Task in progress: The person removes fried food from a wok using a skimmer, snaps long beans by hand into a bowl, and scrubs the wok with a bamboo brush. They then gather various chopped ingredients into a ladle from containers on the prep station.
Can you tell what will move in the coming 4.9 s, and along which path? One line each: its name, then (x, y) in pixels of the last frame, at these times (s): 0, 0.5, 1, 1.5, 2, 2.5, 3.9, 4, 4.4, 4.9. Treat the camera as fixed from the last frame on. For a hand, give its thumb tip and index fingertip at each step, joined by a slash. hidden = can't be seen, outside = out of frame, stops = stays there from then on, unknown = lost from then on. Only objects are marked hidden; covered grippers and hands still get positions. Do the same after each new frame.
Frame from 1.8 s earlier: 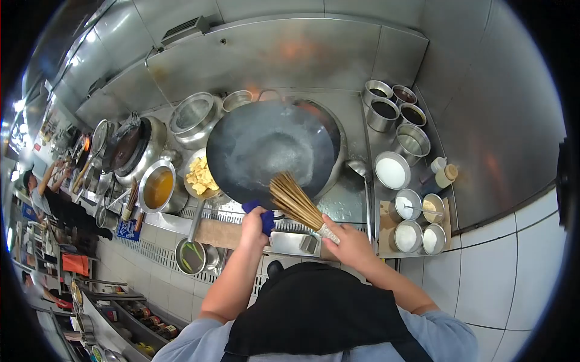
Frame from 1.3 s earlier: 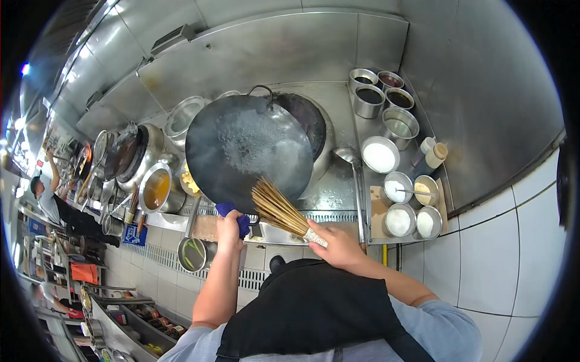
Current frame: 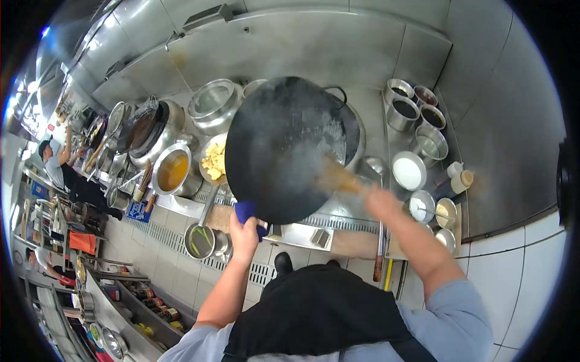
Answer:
black wok: (286, 150) (290, 135) (294, 129) stops
bamboo wok brush: (343, 179) (307, 22) (257, 137) (260, 138) (272, 147) (358, 177) (348, 224) stops
blue cloth: (248, 217) (268, 189) (280, 179) (285, 181) (285, 180) (246, 217) (239, 227) stops
long steel ladle with wooden grip: (381, 222) (381, 222) (381, 222) (381, 222) (381, 222) (381, 222) (278, 136) (232, 154) (186, 182) (210, 154)
left hand: (255, 218)/(251, 207) (270, 178)/(271, 182) (285, 171)/(288, 174) (289, 173)/(291, 177) (288, 171)/(289, 174) (254, 216)/(246, 211) (237, 265)/(232, 256) (235, 269)/(229, 261) (242, 280)/(238, 277) (301, 241)/(308, 244)
right hand: (364, 204)/(356, 185) (328, 63)/(332, 35) (283, 147)/(286, 135) (284, 151)/(286, 142) (307, 150)/(308, 144) (353, 207)/(370, 191) (303, 204)/(300, 190) (261, 201)/(257, 193) (199, 199)/(201, 198) (224, 175)/(217, 179)

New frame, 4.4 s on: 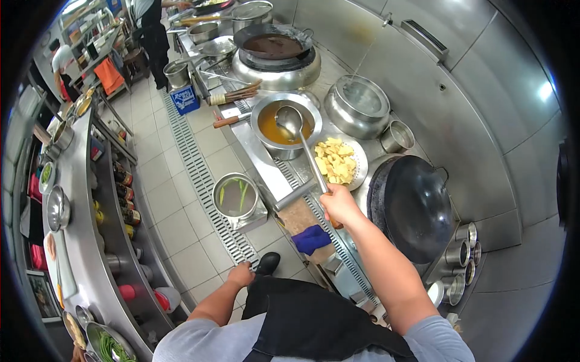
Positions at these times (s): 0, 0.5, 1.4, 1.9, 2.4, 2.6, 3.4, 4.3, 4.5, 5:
long steel ladle with wooden grip: (311, 160) (375, 183) (415, 283) outside outside outside outside stops
left hand: (253, 272)/(249, 264) (322, 276)/(323, 281) (256, 316)/(258, 316) outside outside outside outside outside outside outside
right hand: (322, 198)/(321, 197) (403, 234)/(385, 222) (397, 323)/(395, 318) outside outside outside outside outside stops

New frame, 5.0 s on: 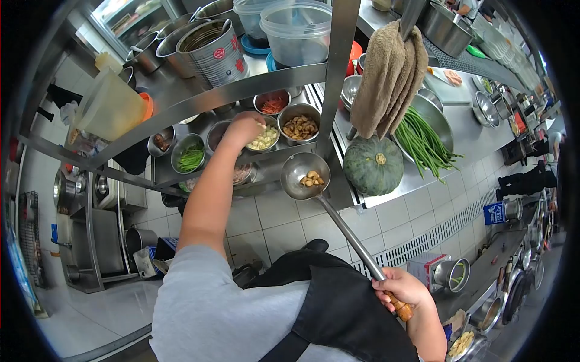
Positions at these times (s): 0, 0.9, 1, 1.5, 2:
handful of golden fried garlic cloves: (312, 179) (311, 177) (312, 178) (316, 179) (325, 180)
handful of pale chopped scallion pieces: (264, 128) (306, 172) (306, 173) (312, 176) (322, 177)
left hand: (265, 131)/(264, 126) (308, 160)/(308, 157) (309, 162)/(310, 159) (280, 120)/(279, 116) (278, 97)/(272, 83)

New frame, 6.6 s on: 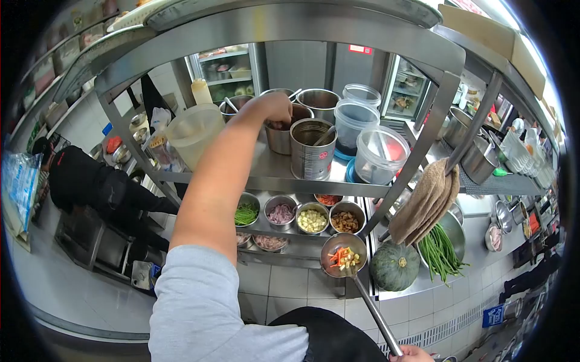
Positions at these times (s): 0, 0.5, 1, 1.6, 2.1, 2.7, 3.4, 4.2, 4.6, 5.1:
long steel ladle with wooden grip: hidden hidden (353, 306) (354, 309) (361, 311) (368, 314) (357, 309) (370, 312) stops
handful of pale chopped scallion pieces: hidden hidden (323, 260) (327, 266) (335, 268) (344, 270) (334, 263) (359, 266) (363, 275) (362, 274)
handful of orange-red vegetable slices: hidden hidden (312, 261) (315, 264) (322, 268) (329, 273) (320, 265) (348, 263) (353, 272) (352, 271)
handful of dried red chilies: hidden (277, 114) (281, 114) (273, 175) (320, 267) (337, 270) (326, 264) (353, 264) (358, 271) (356, 271)
left hand: (288, 122)/(287, 120) (284, 107)/(283, 104) (282, 105)/(279, 100) (274, 169)/(267, 156) (321, 257)/(321, 250) (336, 250)/(336, 243) (289, 110)/(282, 110) (346, 234)/(343, 232) (351, 179)/(345, 170) (347, 175)/(341, 164)

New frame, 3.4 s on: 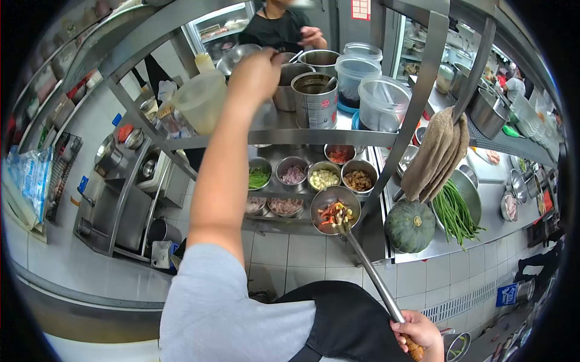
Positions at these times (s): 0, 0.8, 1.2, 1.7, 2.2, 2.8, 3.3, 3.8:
long steel ladle with wooden grip: (367, 264) (381, 270) (380, 279) (379, 274) (376, 269) (381, 270) (375, 263) (377, 265)
handful of pale chopped scallion pieces: (342, 214) (369, 219) (374, 230) (373, 230) (369, 224) (381, 225) (371, 220) (375, 223)
handful of orange-red vegetable slices: (327, 215) (356, 215) (363, 227) (362, 226) (359, 221) (373, 219) (363, 214) (367, 217)
handful of dried red chilies: (333, 214) (362, 216) (368, 226) (367, 226) (363, 220) (377, 220) (367, 215) (371, 217)
left hand: (283, 60)/(277, 62) (352, 183)/(350, 182) (360, 137)/(354, 129) (356, 132)/(349, 122) (321, 132)/(316, 123) (356, 135)/(352, 129) (353, 133)/(349, 127) (352, 126)/(347, 121)
right hand: (391, 326)/(394, 328) (392, 333)/(396, 334) (387, 348)/(392, 347) (389, 343)/(392, 342) (387, 337)/(391, 337) (384, 334)/(387, 338) (382, 326)/(385, 329) (381, 327)/(385, 331)

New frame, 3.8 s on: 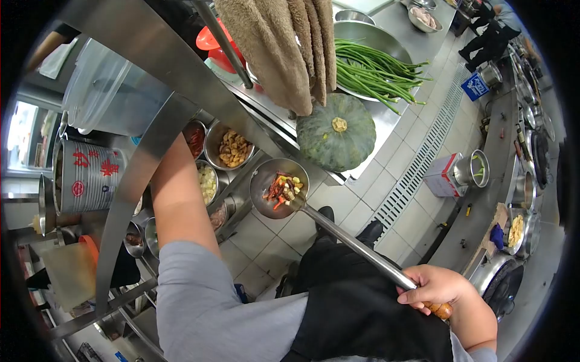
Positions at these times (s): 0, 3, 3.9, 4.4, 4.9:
long steel ladle with wooden grip: (338, 232) (497, 109) (491, 80) stops
handful of cut green stalks: hidden (464, 45) (465, 27) (464, 27) (471, 33)
right hand: (399, 302)/(407, 297) (519, 157)/(519, 162) (514, 126)/(515, 135) (510, 125)/(514, 135) (509, 124)/(513, 134)

